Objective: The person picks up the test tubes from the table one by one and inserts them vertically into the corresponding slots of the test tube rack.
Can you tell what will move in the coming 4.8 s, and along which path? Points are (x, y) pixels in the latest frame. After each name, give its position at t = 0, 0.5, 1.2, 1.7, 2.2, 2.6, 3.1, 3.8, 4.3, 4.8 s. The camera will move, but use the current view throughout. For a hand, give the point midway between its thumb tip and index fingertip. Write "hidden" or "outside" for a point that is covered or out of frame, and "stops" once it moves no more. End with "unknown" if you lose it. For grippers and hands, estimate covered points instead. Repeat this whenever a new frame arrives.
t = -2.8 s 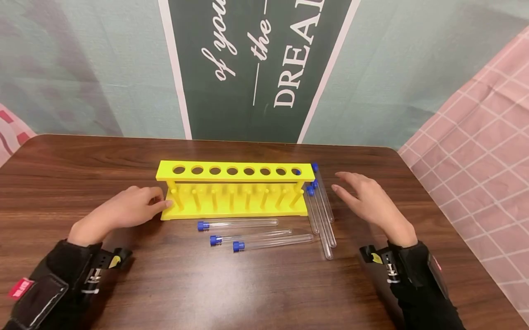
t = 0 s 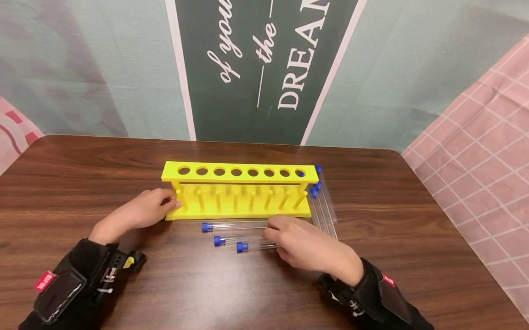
clear test tube with blue cap: (269, 245) (269, 245) (269, 245) (262, 244) (262, 246) (261, 245) (262, 243) (259, 240) (258, 235) (253, 227)
right hand: (280, 247) (277, 248) (273, 245) (268, 245) (267, 246) (268, 246) (271, 244) (269, 241) (269, 236) (262, 229)

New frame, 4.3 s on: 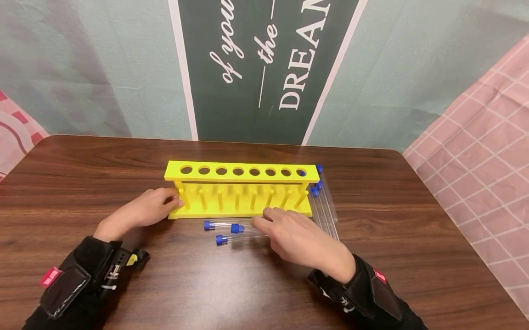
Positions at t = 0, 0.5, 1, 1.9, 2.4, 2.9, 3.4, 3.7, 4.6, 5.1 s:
clear test tube with blue cap: (259, 230) (254, 222) (254, 215) (253, 209) (245, 204) (238, 201) (233, 200) (231, 198) (218, 189) (213, 184)
right hand: (270, 235) (263, 227) (259, 219) (252, 209) (247, 204) (241, 199) (237, 197) (235, 196) (220, 186) (215, 179)

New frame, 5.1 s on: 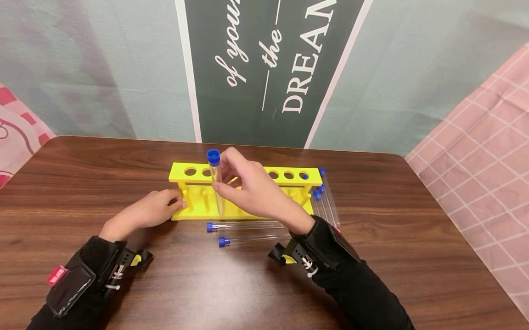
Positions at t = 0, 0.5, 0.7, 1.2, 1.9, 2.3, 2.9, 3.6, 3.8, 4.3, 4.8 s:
clear test tube with blue cap: (217, 184) (215, 176) (212, 172) (205, 166) (199, 155) (191, 147) (185, 138) (185, 142) (186, 143) (187, 156) (191, 165)
right hand: (219, 180) (217, 172) (213, 167) (207, 160) (200, 150) (193, 141) (187, 130) (187, 133) (188, 137) (187, 150) (191, 158)

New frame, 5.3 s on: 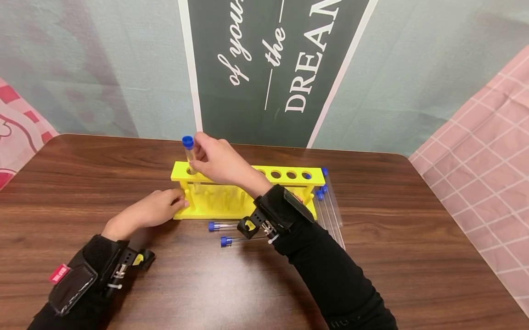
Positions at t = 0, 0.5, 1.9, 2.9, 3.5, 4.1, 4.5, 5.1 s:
right hand: (193, 159) (194, 160) (213, 175) (232, 224) (238, 243) (248, 243) (253, 243) (256, 237)

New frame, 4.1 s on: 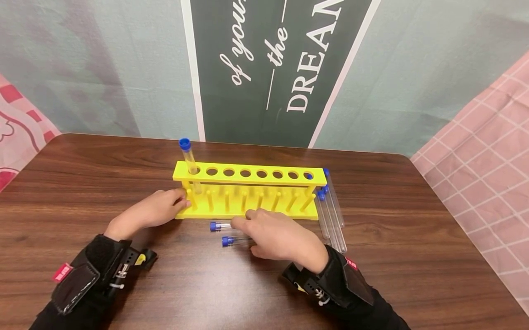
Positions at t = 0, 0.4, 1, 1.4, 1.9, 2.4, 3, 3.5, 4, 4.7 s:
clear test tube with blue cap: (249, 239) (249, 239) (249, 239) (249, 239) (250, 239) (249, 238) (251, 235) (255, 229) (259, 226) (257, 219)
right hand: (250, 243) (254, 243) (258, 237) (257, 238) (255, 239) (255, 239) (260, 235) (264, 232) (259, 230) (257, 218)

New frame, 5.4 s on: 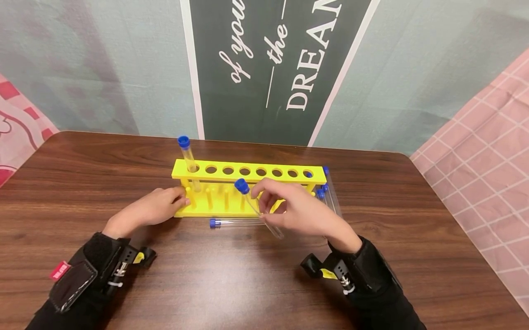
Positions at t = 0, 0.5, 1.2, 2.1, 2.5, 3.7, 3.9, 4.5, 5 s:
clear test tube with blue cap: (261, 211) (262, 208) (263, 207) (261, 208) (262, 208) (260, 210) (260, 210) (256, 207) (247, 205)

